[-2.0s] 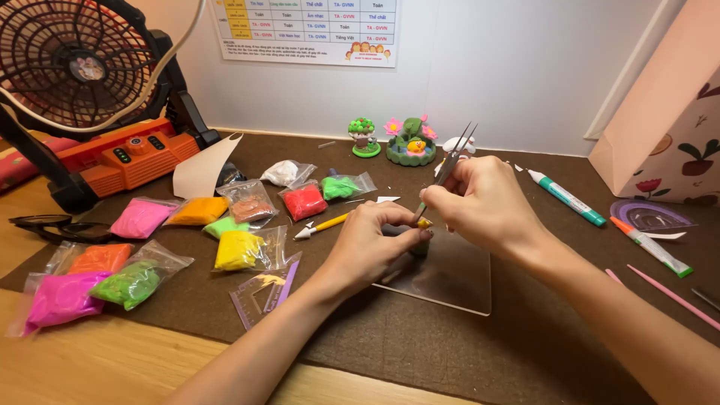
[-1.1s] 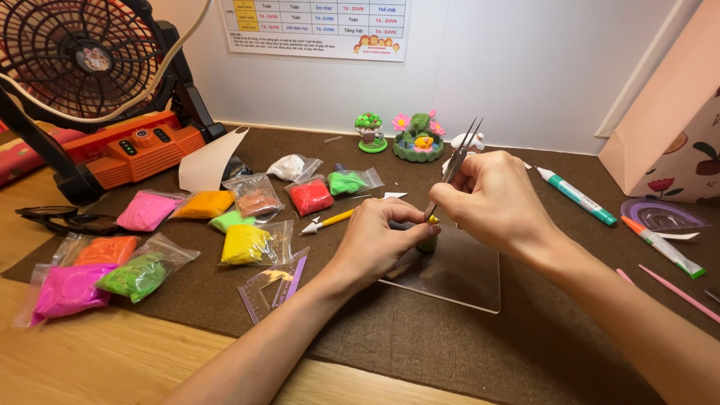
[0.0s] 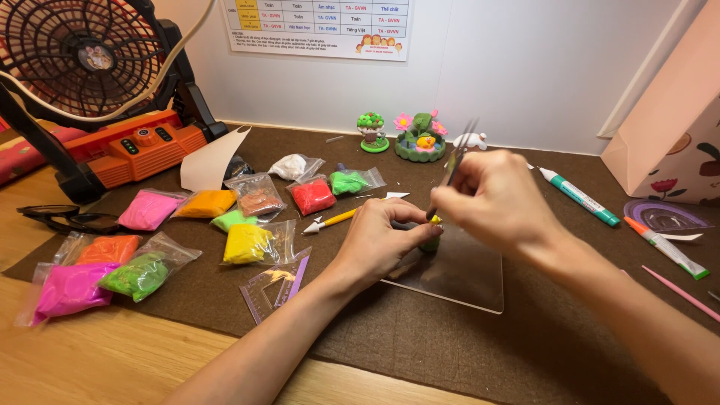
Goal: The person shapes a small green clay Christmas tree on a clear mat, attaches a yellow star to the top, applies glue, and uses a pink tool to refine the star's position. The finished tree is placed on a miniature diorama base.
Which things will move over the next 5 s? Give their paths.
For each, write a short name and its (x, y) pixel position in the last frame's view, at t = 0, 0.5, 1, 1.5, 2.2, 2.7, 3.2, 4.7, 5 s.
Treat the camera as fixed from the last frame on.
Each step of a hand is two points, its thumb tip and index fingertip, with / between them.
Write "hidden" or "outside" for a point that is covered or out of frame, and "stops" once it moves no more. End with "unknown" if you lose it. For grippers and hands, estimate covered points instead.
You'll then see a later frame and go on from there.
metal tweezers: (452, 168) (487, 144) (484, 162) (485, 193) (483, 193) (489, 191) (495, 193) (493, 209) (493, 209)
left hand: (438, 229)/(437, 222) (425, 214)/(443, 202) (430, 234)/(442, 212) (431, 217)/(438, 206) (436, 239)/(442, 212) (438, 240)/(438, 209) (440, 252)/(435, 209) (423, 226)/(430, 220) (423, 226)/(434, 221)
right hand: (442, 195)/(454, 206) (468, 173)/(472, 187) (466, 183)/(477, 202) (464, 202)/(466, 214) (461, 203)/(466, 215) (466, 200)/(468, 212) (460, 208)/(458, 211) (457, 216)/(454, 227) (457, 215)/(454, 230)

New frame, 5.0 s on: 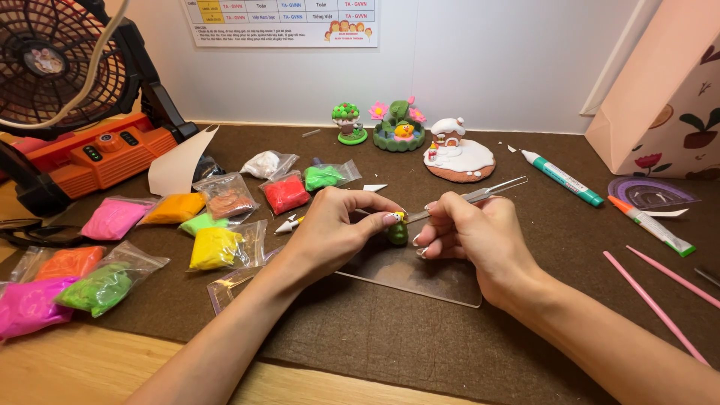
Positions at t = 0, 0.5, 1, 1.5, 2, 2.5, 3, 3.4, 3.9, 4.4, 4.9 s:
small green clay Christmas tree with yellow star: (398, 231) (398, 230) (398, 232) (398, 232) (398, 232) (398, 235) (397, 234) (399, 230) (399, 223) (388, 209) (395, 224)
metal tweezers: (466, 198) (467, 198) (466, 197) (466, 196) (469, 193) (467, 196) (455, 183) (487, 177) (493, 177) (493, 171) (482, 170)
left hand: (394, 220)/(405, 213) (395, 219)/(404, 214) (393, 220)/(404, 214) (396, 219)/(406, 213) (401, 216)/(407, 213) (395, 220)/(403, 211) (400, 220)/(404, 215) (420, 261)/(390, 219) (397, 241)/(403, 190) (397, 225)/(391, 192) (399, 241)/(399, 210)
right hand: (429, 207)/(427, 222) (430, 206)/(427, 220) (430, 204)/(428, 220) (430, 204)/(428, 217) (434, 202)/(436, 217) (430, 207)/(430, 220) (423, 205)/(420, 220) (455, 190)/(456, 204) (458, 187)/(460, 199) (461, 173)/(463, 196) (453, 194)/(461, 208)

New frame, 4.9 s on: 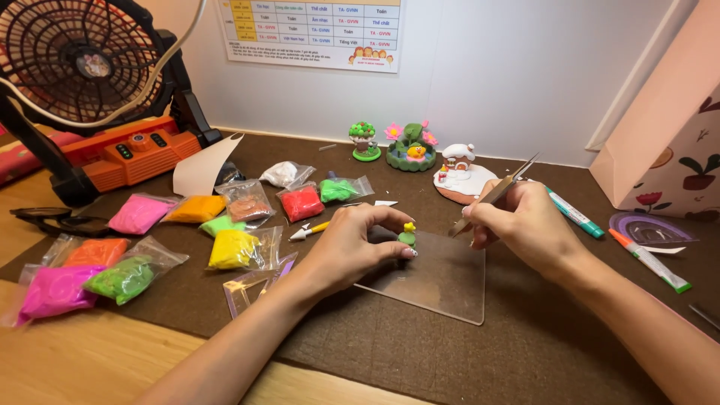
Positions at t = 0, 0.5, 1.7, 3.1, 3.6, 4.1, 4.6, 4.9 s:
metal tweezers: (493, 195) (478, 199) (455, 208) (450, 188) (450, 186) (455, 184) (454, 185) (462, 184)
left hand: (410, 255)/(411, 226) (389, 227)/(397, 215) (401, 235)/(404, 219) (408, 238)/(412, 228) (409, 237)/(412, 228) (411, 239)/(414, 229) (409, 238)/(413, 229) (406, 242)/(412, 225)
right hand: (464, 215)/(471, 229) (463, 225)/(478, 246) (438, 219)/(428, 211) (422, 198)/(418, 197) (420, 199)/(417, 200) (428, 195)/(423, 200) (428, 200)/(423, 205) (437, 199)/(431, 205)

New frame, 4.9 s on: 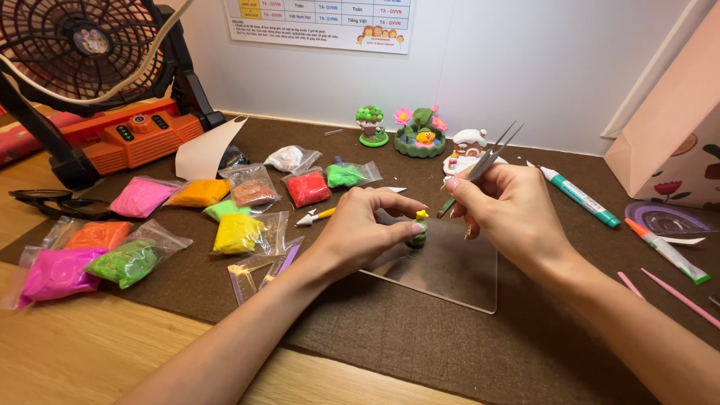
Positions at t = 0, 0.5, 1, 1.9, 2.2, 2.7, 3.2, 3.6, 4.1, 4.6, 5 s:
small green clay Christmas tree with yellow star: (417, 231) (415, 233) (414, 233) (416, 235) (415, 236) (415, 236) (416, 236) (416, 235) (416, 236) (416, 211) (408, 176)
metal tweezers: (478, 169) (486, 178) (471, 179) (464, 162) (453, 165) (441, 158) (440, 159) (442, 158) (440, 159) (567, 64) (587, 65)
left hand: (417, 228)/(423, 212) (416, 226)/(424, 217) (417, 222)/(425, 215) (406, 224)/(421, 217) (404, 229)/(426, 224) (409, 228)/(427, 225) (412, 223)/(429, 222) (412, 222)/(430, 221) (411, 224)/(428, 220) (421, 226)/(420, 213) (406, 194)/(414, 162)
right hand: (452, 185)/(445, 191) (453, 181)/(447, 184) (438, 189)/(433, 194) (435, 174)/(433, 183) (427, 178)/(421, 190) (421, 170)/(424, 189) (419, 172)/(422, 190) (425, 169)/(426, 186) (419, 173)/(422, 190) (514, 80)/(520, 112) (545, 78)/(533, 116)

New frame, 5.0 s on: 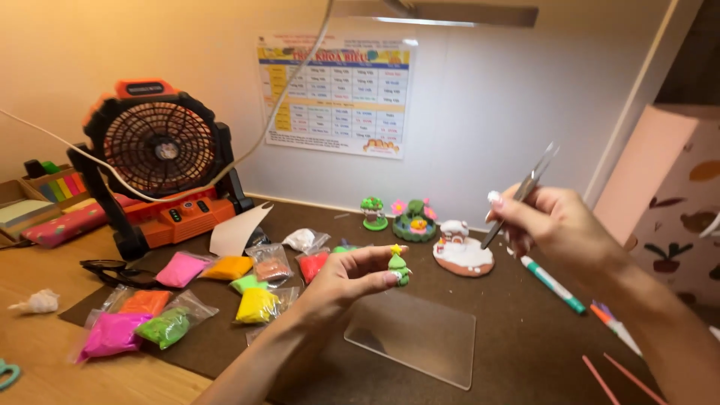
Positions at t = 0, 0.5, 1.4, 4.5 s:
small green clay Christmas tree with yellow star: (397, 266) (396, 260) (420, 241) (426, 290)
metal tweezers: (521, 194) (499, 207) (513, 352) (543, 342)
white and green glue tube: (622, 334) (622, 334) (622, 334) (511, 393)
orange glue cap: (600, 313) (600, 313) (600, 313) (399, 313)
left hand: (396, 280)/(404, 253) (393, 273)/(402, 254) (419, 253)/(424, 240) (406, 290)/(407, 270)
right hand: (494, 200)/(489, 224) (477, 220)/(468, 227) (510, 366)/(496, 334) (527, 390)/(512, 375)

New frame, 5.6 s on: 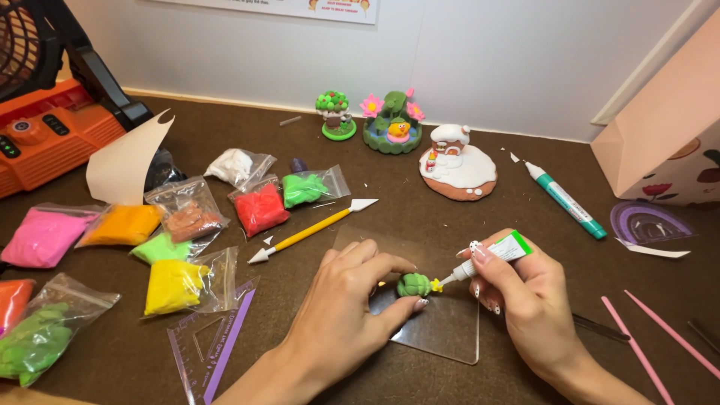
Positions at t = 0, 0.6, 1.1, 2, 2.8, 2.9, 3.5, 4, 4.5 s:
white and green glue tube: (495, 254) (491, 254) (489, 256) (487, 257) (487, 258) (487, 257) (488, 258) (499, 251) (512, 243)
left hand: (422, 304)/(415, 279) (423, 306)/(416, 281) (424, 306)/(416, 282) (420, 305)/(416, 284) (422, 304)/(416, 281) (422, 304)/(416, 281) (423, 305)/(416, 280) (421, 304)/(417, 281) (429, 323)/(415, 265)
right hand: (478, 252)/(469, 261) (474, 251)/(463, 263) (472, 252)/(466, 266) (468, 254)/(466, 268) (469, 254)/(466, 266) (470, 253)/(466, 265) (470, 255)/(466, 267) (482, 248)/(473, 256) (500, 240)/(499, 237)

